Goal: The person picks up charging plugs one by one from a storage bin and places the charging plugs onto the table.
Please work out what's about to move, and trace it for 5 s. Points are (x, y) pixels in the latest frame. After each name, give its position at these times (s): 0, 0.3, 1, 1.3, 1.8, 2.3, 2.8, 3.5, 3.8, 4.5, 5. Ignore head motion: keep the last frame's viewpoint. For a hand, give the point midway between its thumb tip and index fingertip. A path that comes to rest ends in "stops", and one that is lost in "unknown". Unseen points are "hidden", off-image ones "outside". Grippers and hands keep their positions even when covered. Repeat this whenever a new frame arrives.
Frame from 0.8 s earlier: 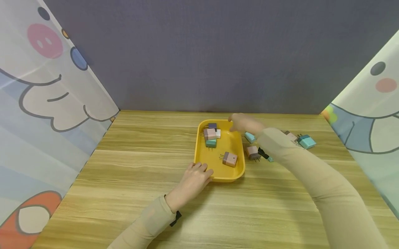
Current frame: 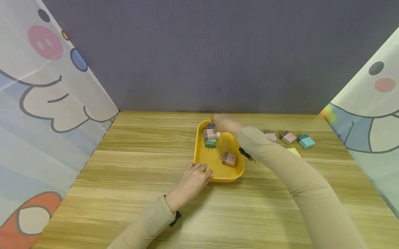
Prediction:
pink and gray charging plug: (209, 134) (209, 134) (209, 134) (209, 134) (208, 135) (208, 135) (208, 135) (209, 136) (209, 134) (212, 138) (217, 138)

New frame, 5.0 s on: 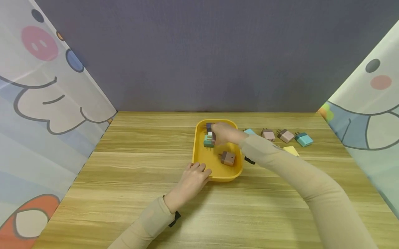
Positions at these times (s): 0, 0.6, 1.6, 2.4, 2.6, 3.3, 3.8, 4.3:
pink and gray charging plug: (215, 138) (223, 139) (242, 134) (265, 134) (269, 134) (281, 140) (289, 143) (297, 144)
right hand: (214, 143) (223, 142) (243, 135) (268, 136) (273, 137) (285, 142) (294, 146) (302, 148)

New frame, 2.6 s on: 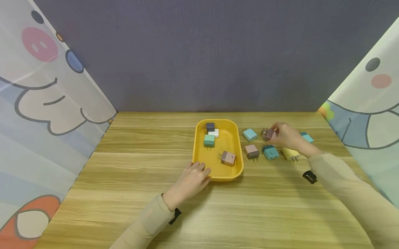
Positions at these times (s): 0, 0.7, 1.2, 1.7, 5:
pink and gray charging plug: (269, 134) (281, 139) (289, 142) (297, 144) (311, 156)
right hand: (273, 136) (285, 142) (294, 145) (302, 147) (318, 159)

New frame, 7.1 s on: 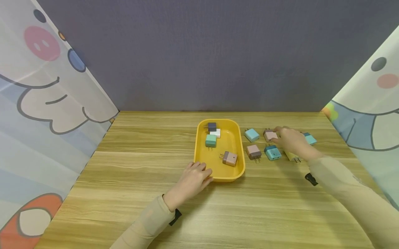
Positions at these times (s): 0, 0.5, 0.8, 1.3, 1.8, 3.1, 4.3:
right hand: (276, 136) (261, 133) (254, 130) (244, 127) (234, 126) (214, 126) (207, 127)

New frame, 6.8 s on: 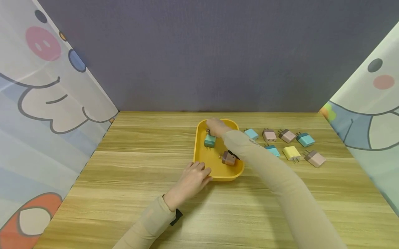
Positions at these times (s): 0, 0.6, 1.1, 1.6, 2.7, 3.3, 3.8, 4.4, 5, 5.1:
dark navy charging plug: (210, 131) (211, 133) (214, 135) (217, 138) (231, 138) (245, 141) (252, 145) (257, 152) (257, 160) (257, 161)
right hand: (211, 132) (213, 135) (214, 138) (217, 140) (230, 141) (243, 143) (251, 147) (257, 155) (258, 163) (258, 164)

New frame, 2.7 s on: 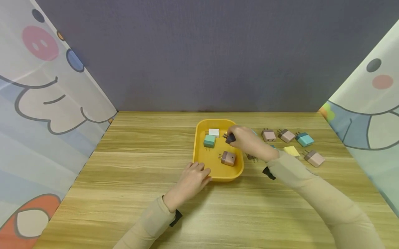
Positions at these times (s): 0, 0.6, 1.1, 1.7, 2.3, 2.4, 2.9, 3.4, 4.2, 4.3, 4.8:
dark navy charging plug: (231, 138) (244, 141) (251, 145) (256, 152) (256, 160) (256, 161) (257, 166) (255, 168) stops
right hand: (230, 141) (243, 143) (251, 147) (257, 155) (257, 163) (258, 164) (258, 169) (257, 171) stops

